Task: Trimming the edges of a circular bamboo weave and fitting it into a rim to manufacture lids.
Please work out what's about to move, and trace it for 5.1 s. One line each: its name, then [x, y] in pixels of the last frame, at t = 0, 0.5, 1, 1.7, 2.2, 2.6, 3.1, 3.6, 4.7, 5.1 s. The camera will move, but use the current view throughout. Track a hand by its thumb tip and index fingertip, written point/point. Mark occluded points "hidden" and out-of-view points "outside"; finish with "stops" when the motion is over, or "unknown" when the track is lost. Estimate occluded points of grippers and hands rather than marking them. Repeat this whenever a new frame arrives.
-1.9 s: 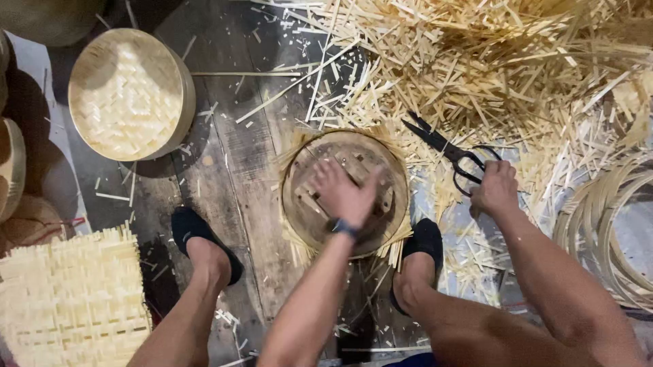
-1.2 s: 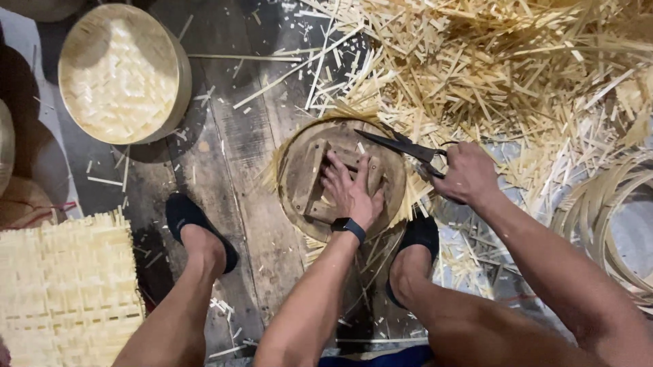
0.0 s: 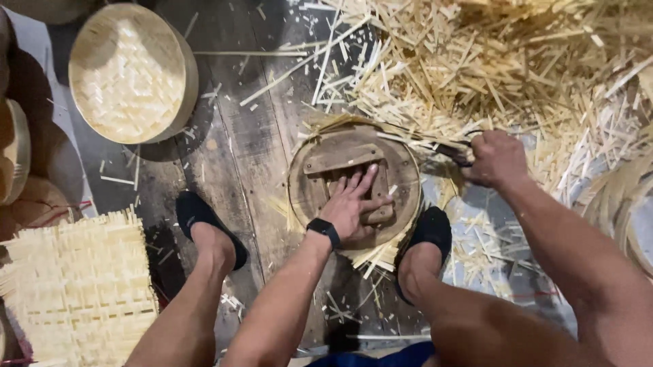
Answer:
large black scissors: [439, 147] [438, 147] [436, 145] [403, 137] [391, 134] [409, 133] [413, 138] [416, 133] [395, 129] [462, 105]
left hand: [366, 232]/[392, 198] [375, 184]/[310, 164] [380, 159]/[317, 146] [391, 192]/[346, 146] [382, 210]/[367, 155] [369, 218]/[384, 171] [388, 197]/[354, 168] [382, 219]/[367, 177] [353, 223]/[370, 203] [359, 238]/[370, 206]
right hand: [454, 168]/[479, 152] [453, 169]/[478, 145] [453, 163]/[468, 146] [424, 161]/[446, 143] [414, 155]/[436, 141] [430, 151]/[450, 136] [431, 160]/[454, 143] [440, 160]/[466, 146] [416, 148]/[438, 129] [480, 139]/[492, 124]

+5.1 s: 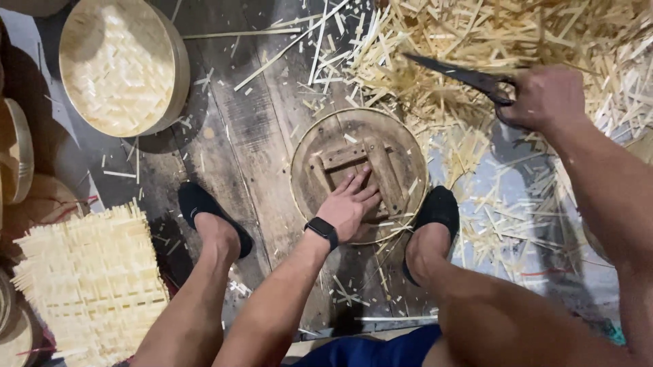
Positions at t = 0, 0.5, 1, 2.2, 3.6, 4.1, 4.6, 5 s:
large black scissors: [480, 81] [489, 107] stops
round wooden mold: [358, 175] [358, 175] [362, 176] [362, 158] [417, 172] [386, 213] [359, 208] [334, 159]
round woven bamboo lid: [358, 175] [364, 181] [362, 177] [363, 159] [258, 113] [340, 140] [335, 122] [117, 75]
left hand: [367, 227]/[379, 193] [386, 113]/[376, 112] [388, 113]/[373, 113] [323, 210]/[323, 211] [163, 143]/[199, 164] [255, 119]/[265, 128] [382, 203]/[385, 173] [185, 137]/[190, 119]
right hand: [500, 115]/[514, 97] [426, 165]/[423, 169] [423, 166]/[427, 169] [428, 183]/[433, 181] [456, 160]/[424, 153] [442, 180]/[425, 187] [434, 185]/[423, 192] [434, 187]/[426, 198]

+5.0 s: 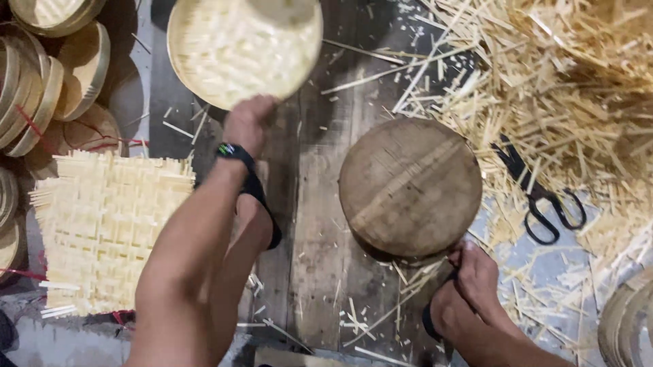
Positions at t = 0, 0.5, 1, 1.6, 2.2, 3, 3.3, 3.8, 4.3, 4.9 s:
round woven bamboo lid: [246, 41] [223, 41] [229, 52] stops
square woven bamboo mat: [110, 232] [110, 232] [106, 232] [18, 173] [415, 192] [449, 178] [423, 181] [404, 176] [399, 165] [427, 184]
left hand: [263, 116]/[276, 103] [245, 103]/[259, 86] [184, 220]/[137, 210] [74, 197]/[55, 182] [425, 271]/[423, 220] [403, 238]/[406, 229] [359, 193]/[356, 201] [338, 181]/[326, 181] [341, 169]/[316, 151] [331, 147]/[289, 129]
right hand: [468, 244]/[454, 252] [463, 245]/[454, 255] [460, 245]/[451, 252] [473, 245]/[457, 251] [486, 211]/[488, 205] [407, 236]/[414, 197] [401, 228]/[407, 192] [599, 238]/[643, 229] outside outside

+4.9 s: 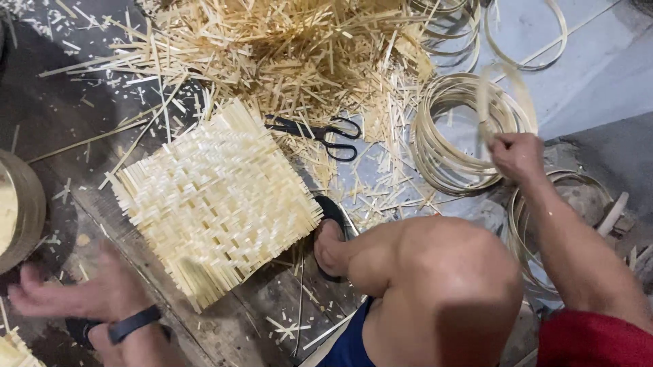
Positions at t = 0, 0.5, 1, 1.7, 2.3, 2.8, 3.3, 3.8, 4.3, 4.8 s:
thin bamboo rim hoop: [507, 107] [425, 64] [465, 61] [296, 122] [229, 141] [173, 162] [173, 163] [220, 193] [225, 196] [233, 198]
left hand: [104, 249]/[34, 271] [433, 164]/[430, 146] [393, 135]/[396, 125] [258, 207]/[258, 168] [106, 199]/[127, 213] [93, 254]/[96, 235] [104, 269]/[115, 255] [155, 247]/[151, 249] [163, 247]/[157, 242] [174, 245]/[169, 243]
right hand: [493, 142]/[492, 139] [446, 127]/[446, 115] [506, 135]/[510, 130] [399, 89]/[376, 88] [290, 61]/[280, 62] [214, 93]/[214, 83] [247, 108]/[234, 112] [263, 155]/[256, 142] [267, 158]/[271, 154] [273, 158]/[277, 154]

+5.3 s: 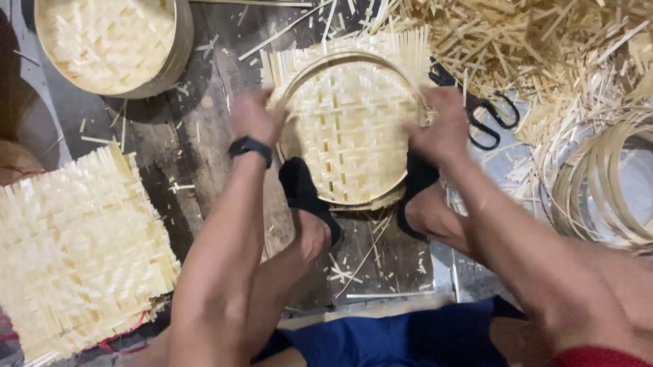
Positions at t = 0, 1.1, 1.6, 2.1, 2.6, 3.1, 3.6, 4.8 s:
large black scissors: [469, 101] [469, 101] [469, 101] [469, 101] [469, 101] [469, 101] [459, 119] [432, 115]
round wooden mold: hidden hidden hidden hidden hidden [360, 145] [355, 154] [348, 155]
square woven bamboo mat: [349, 122] [349, 122] [349, 122] [349, 122] [356, 149] [360, 143] [356, 156] [348, 158]
thin bamboo rim hoop: [352, 129] [351, 131] [354, 130] [347, 120] [354, 150] [358, 146] [353, 158] [347, 158]
left hand: [289, 108]/[273, 92] [340, 45]/[327, 72] [303, 62]/[301, 87] [251, 110]/[254, 116] [272, 137]/[293, 141] [254, 133]/[279, 134] [399, 125]/[331, 115] [371, 190]/[383, 137]
right hand: [403, 126]/[418, 98] [376, 37]/[378, 45] [413, 61]/[410, 85] outside/[642, 50] [434, 114]/[410, 123] [452, 107]/[427, 118] [477, 153]/[494, 127] [455, 125]/[466, 116]

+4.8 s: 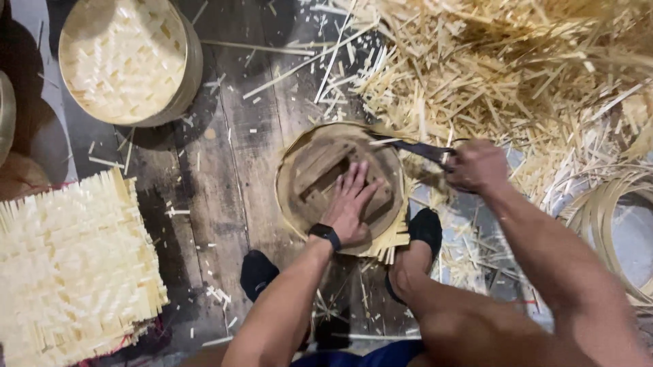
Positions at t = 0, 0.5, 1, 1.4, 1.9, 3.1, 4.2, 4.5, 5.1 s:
large black scissors: [428, 152] [422, 152] [407, 149] [397, 145] [391, 142] [408, 150] [415, 145] [385, 139] [398, 143]
left hand: [363, 222]/[377, 172] [347, 232]/[377, 193] [347, 234]/[374, 201] [354, 142]/[296, 167] [366, 162]/[306, 148] [376, 218]/[351, 161] [374, 220]/[356, 170] [378, 202]/[339, 169] [353, 215]/[354, 178]
right hand: [450, 164]/[461, 155] [443, 160]/[460, 163] [425, 166]/[444, 157] [410, 166]/[435, 146] [413, 165]/[432, 147] [432, 158]/[450, 159] [442, 163]/[454, 150] [397, 158]/[423, 135] [419, 147]/[439, 143]

